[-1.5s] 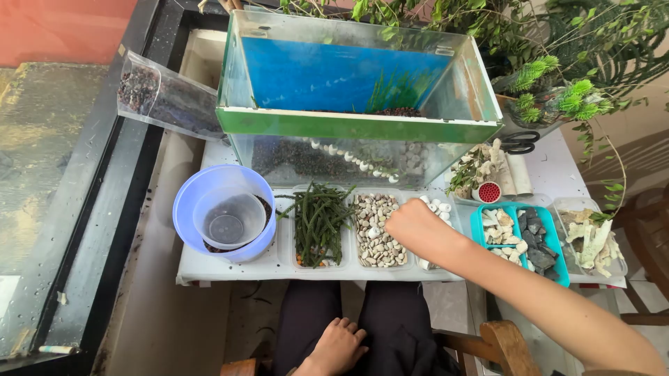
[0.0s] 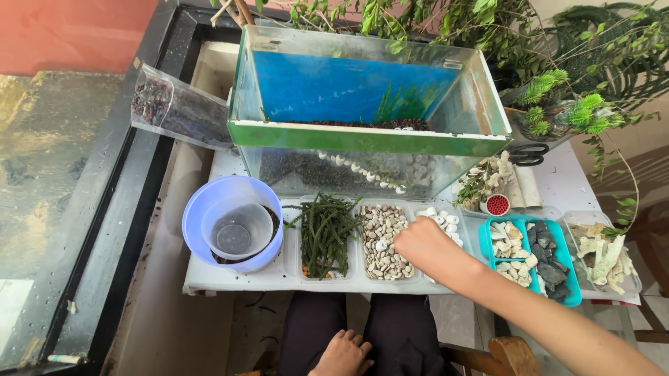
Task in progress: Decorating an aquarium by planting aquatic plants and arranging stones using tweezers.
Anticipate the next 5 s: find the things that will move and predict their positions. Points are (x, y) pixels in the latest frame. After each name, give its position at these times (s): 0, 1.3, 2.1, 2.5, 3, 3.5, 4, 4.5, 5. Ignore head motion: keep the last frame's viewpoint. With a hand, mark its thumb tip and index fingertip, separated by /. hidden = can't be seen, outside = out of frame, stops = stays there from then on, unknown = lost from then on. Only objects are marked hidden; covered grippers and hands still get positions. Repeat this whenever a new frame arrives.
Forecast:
metal tweezers: hidden (409, 272) (413, 283) (407, 291) (373, 301) (370, 302) stops
left hand: (372, 364)/(366, 349) (323, 251)/(321, 229) (309, 234)/(315, 218) (314, 234)/(315, 211) (306, 241)/(315, 222) (321, 241)/(324, 226) (356, 262)/(348, 231) (309, 260)/(317, 230) (309, 263)/(319, 230)
right hand: (422, 237)/(419, 259) (405, 277)/(401, 266) (409, 291)/(408, 276) (403, 299)/(401, 282) (377, 314)/(377, 302) (374, 313)/(373, 302) stops

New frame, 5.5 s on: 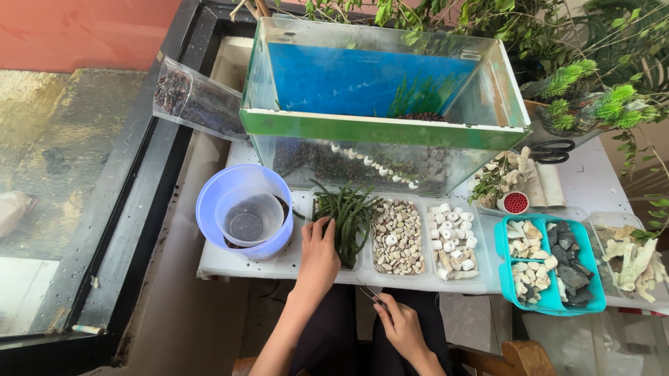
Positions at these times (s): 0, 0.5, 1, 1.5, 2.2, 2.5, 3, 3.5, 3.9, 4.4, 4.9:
left hand: (321, 252)/(331, 221) (321, 250)/(328, 221) (334, 233)/(331, 212) (315, 245)/(326, 226) (323, 237)/(325, 218) (331, 225)/(334, 210) (340, 230)/(341, 220) (310, 245)/(319, 216) (319, 232)/(317, 231) (322, 228)/(318, 231) (326, 219)/(329, 218)

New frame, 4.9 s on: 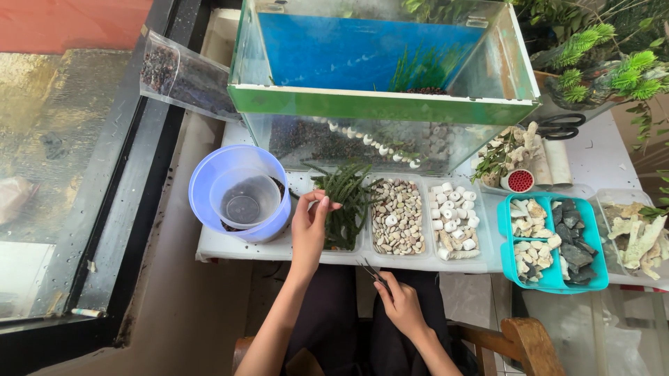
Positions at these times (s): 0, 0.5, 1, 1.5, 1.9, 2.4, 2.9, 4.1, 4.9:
left hand: (324, 200)/(327, 200) (328, 204)/(334, 185) (321, 221)/(321, 211) (333, 226)/(331, 205) (320, 209)/(319, 192) (318, 205)/(313, 180) (347, 227)/(353, 217) (321, 202)/(320, 198) (324, 202)/(317, 187)

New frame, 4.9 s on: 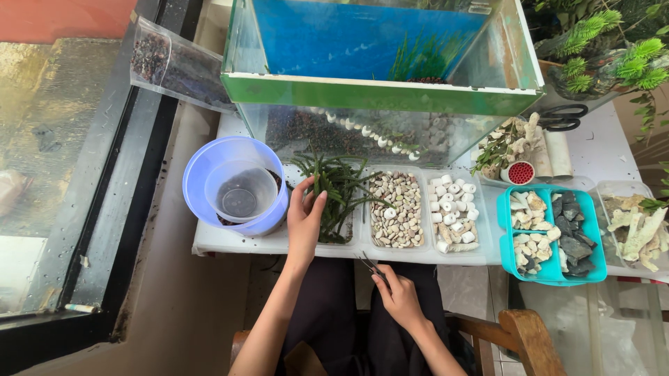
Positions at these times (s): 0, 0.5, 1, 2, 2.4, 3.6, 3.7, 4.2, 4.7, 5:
metal tweezers: (373, 267) (372, 268) (374, 268) (377, 196) (400, 187) (431, 212) (433, 214) (431, 217) (429, 223) (428, 224)
green plant sprig: hidden hidden hidden (349, 190) (395, 185) (407, 208) stops
left hand: (322, 195)/(315, 180) (315, 194)/(313, 177) (314, 195)/(315, 176) (313, 195)/(313, 174) (311, 194)/(316, 181) (356, 217)/(361, 211) (352, 213)/(357, 210) (325, 207)/(331, 200) (339, 216)/(325, 208) (327, 203)/(324, 207)
right hand: (375, 278)/(374, 270) (375, 279)/(373, 271) (376, 280)/(375, 269) (360, 202)/(361, 203) (386, 191)/(384, 194) (428, 218)/(427, 212) (432, 215)/(429, 207) (428, 222)/(427, 212) (425, 228)/(424, 219) (425, 229)/(424, 221)

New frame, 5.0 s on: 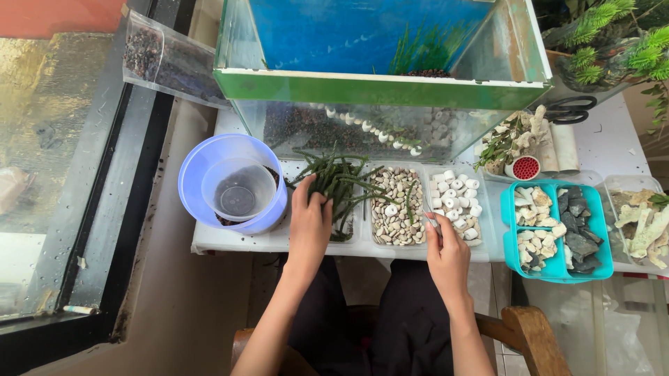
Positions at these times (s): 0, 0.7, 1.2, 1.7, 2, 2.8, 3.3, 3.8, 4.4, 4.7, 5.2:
metal tweezers: (431, 220) (430, 220) (429, 220) (428, 221) (429, 222) (428, 222) (427, 222) (428, 223) (432, 209) (431, 197) (427, 194)
green plant sprig with pale tip: hidden hidden hidden hidden hidden hidden (321, 182) (321, 193) (352, 183) (353, 189) (374, 209)
left hand: (328, 200)/(324, 204) (338, 198)/(342, 189) (335, 195)/(335, 176) (335, 209)/(327, 200) (333, 212)/(325, 208) (335, 196)/(335, 193) (330, 192)/(326, 172) (324, 195)/(332, 188) (343, 198)/(350, 185) (350, 205)/(347, 182) (372, 215)/(374, 202)
right hand: (428, 226)/(427, 218) (429, 225)/(426, 217) (427, 227)/(426, 217) (426, 227)/(425, 218) (426, 227)/(424, 217) (425, 227)/(424, 217) (424, 227)/(423, 218) (422, 226)/(422, 217) (434, 215)/(432, 201) (451, 209)/(438, 194) (447, 202)/(437, 196)

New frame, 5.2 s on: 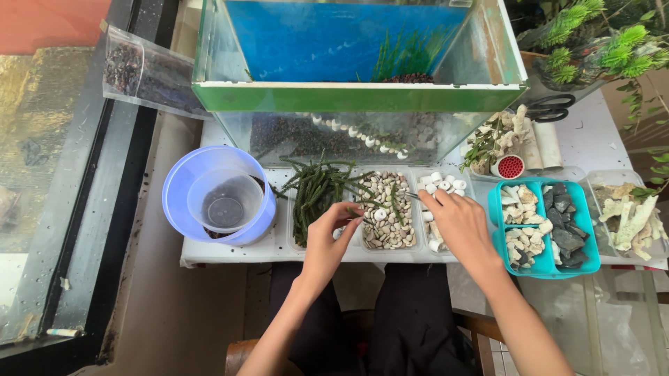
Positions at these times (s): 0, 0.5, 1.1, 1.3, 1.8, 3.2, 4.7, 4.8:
metal tweezers: (414, 196) (418, 193) (414, 213) (384, 221) hidden hidden (427, 211) (427, 211)
green plant sprig with pale tip: (361, 214) (374, 197) (363, 193) (301, 173) (290, 177) (287, 178) (357, 197) (358, 197)
left hand: (359, 221)/(361, 207) (372, 206)/(378, 195) (356, 194)/(368, 185) (298, 181)/(300, 169) (283, 184)/(289, 171) (283, 184)/(288, 175) (338, 204)/(344, 195) (338, 204)/(343, 195)
right hand: (434, 204)/(424, 198) (440, 198)/(427, 192) (415, 222)/(411, 210) (383, 230)/(378, 216) (355, 213)/(355, 218) (345, 224)/(348, 226) (429, 219)/(429, 219) (427, 216)/(427, 219)

